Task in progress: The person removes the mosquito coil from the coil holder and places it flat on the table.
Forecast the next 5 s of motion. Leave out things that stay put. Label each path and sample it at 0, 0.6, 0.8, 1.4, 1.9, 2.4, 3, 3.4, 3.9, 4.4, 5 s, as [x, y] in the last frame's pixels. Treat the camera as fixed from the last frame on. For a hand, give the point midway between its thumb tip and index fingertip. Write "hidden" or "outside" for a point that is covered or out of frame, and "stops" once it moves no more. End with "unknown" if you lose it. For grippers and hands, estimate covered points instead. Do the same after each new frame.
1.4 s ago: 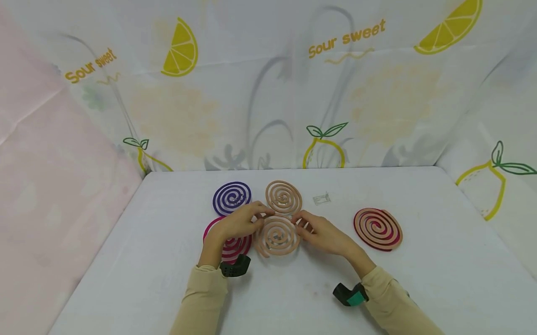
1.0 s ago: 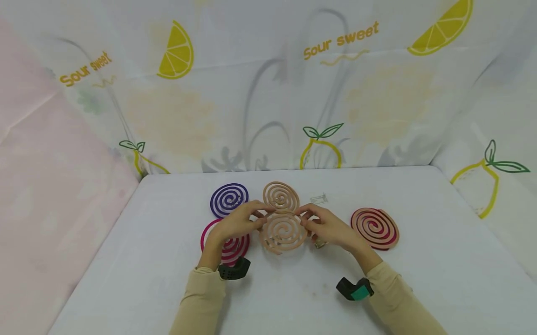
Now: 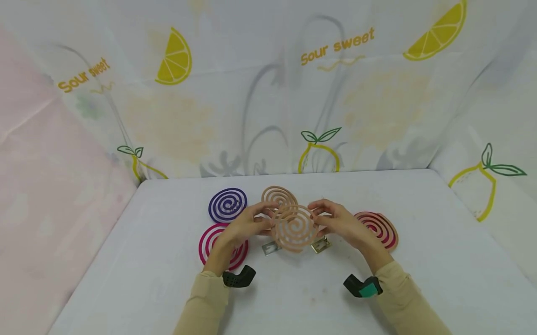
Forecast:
tan spiral mosquito coil: [294, 228] [304, 225] [308, 224] [322, 223] [335, 222] [345, 224] [358, 225] [364, 226] [371, 227] [373, 227] [375, 230]
left hand: [272, 216] [281, 215] [285, 215] [300, 214] [312, 213] [323, 215] [335, 217] [339, 220] [346, 222] [350, 222] [352, 224]
right hand: [306, 214] [314, 211] [317, 211] [333, 210] [344, 208] [353, 207] [362, 209] [366, 209] [370, 209] [373, 210] [375, 211]

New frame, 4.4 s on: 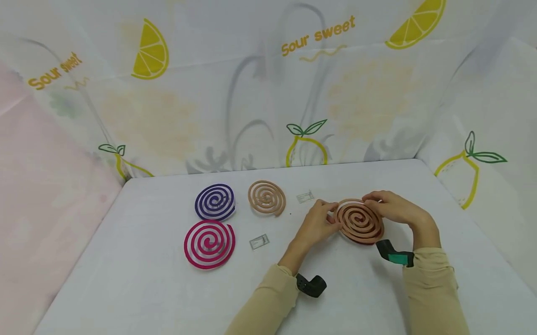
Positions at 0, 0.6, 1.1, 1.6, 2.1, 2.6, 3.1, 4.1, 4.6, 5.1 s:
left hand: [336, 215] [338, 217] [337, 217] [335, 217] [333, 211] [322, 207] [304, 199] [262, 190] [254, 189] [249, 193]
right hand: [359, 202] [361, 204] [362, 204] [360, 204] [355, 198] [341, 194] [324, 196] [293, 196] [280, 194] [279, 194]

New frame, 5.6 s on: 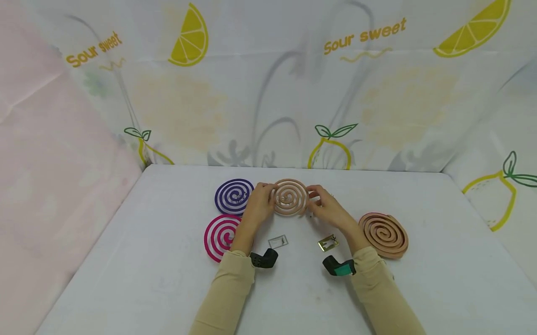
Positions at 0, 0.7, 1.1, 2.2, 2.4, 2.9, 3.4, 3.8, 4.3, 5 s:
tan spiral mosquito coil: [289, 197] [289, 196] [291, 195] [306, 195] [308, 196] [313, 197] [323, 198] [327, 200] [334, 202] [345, 206]
left hand: [271, 193] [270, 189] [271, 188] [285, 189] [287, 190] [292, 191] [299, 190] [304, 194] [310, 196] [322, 201]
right hand: [301, 196] [302, 195] [304, 193] [320, 190] [322, 190] [327, 190] [336, 189] [341, 190] [349, 191] [355, 192]

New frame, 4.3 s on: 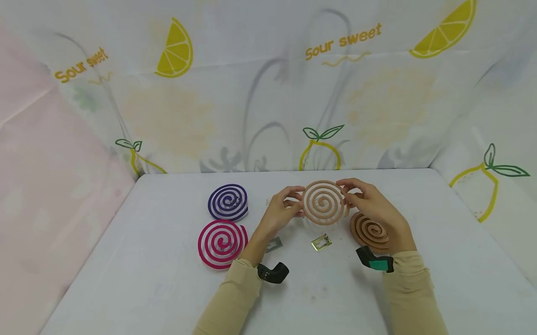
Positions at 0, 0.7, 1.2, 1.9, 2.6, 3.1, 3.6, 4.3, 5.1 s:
tan spiral mosquito coil: [323, 202] [334, 206] [342, 208] [352, 211] [360, 214] [365, 216] [369, 221] [374, 226] [375, 229]
left hand: [300, 197] [312, 202] [318, 206] [328, 210] [337, 212] [341, 214] [345, 217] [352, 220] [353, 223]
right hand: [337, 190] [343, 191] [348, 192] [358, 194] [366, 198] [369, 200] [371, 205] [377, 210] [377, 212]

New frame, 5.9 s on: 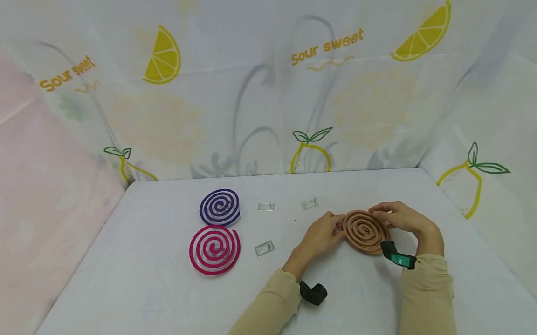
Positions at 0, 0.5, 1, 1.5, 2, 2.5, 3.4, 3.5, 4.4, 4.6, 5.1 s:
left hand: [342, 225] [341, 225] [339, 223] [330, 218] [315, 214] [296, 213] [277, 212] [277, 213] [270, 212] [267, 212] [256, 216]
right hand: [366, 214] [367, 213] [365, 206] [361, 200] [348, 199] [332, 200] [310, 205] [308, 205] [300, 208] [296, 210] [278, 219]

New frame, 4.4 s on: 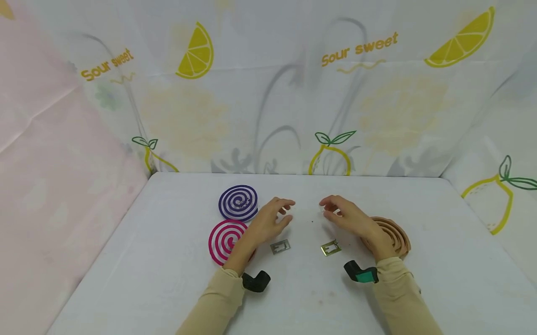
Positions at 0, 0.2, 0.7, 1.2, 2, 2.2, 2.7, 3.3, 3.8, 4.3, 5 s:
pink spiral mosquito coil: [233, 244] [233, 244] [233, 244] [233, 244] [233, 244] [233, 244] [231, 244] [228, 240] [234, 232] [244, 224] [268, 216]
left hand: [289, 211] [285, 211] [275, 214] [258, 216] [213, 226] [214, 228] [212, 232] [211, 227] [216, 217] [227, 210] [248, 206]
right hand: [319, 210] [315, 211] [297, 219] [278, 229] [258, 239] [256, 240] [249, 242] [248, 240] [253, 232] [263, 222] [283, 207]

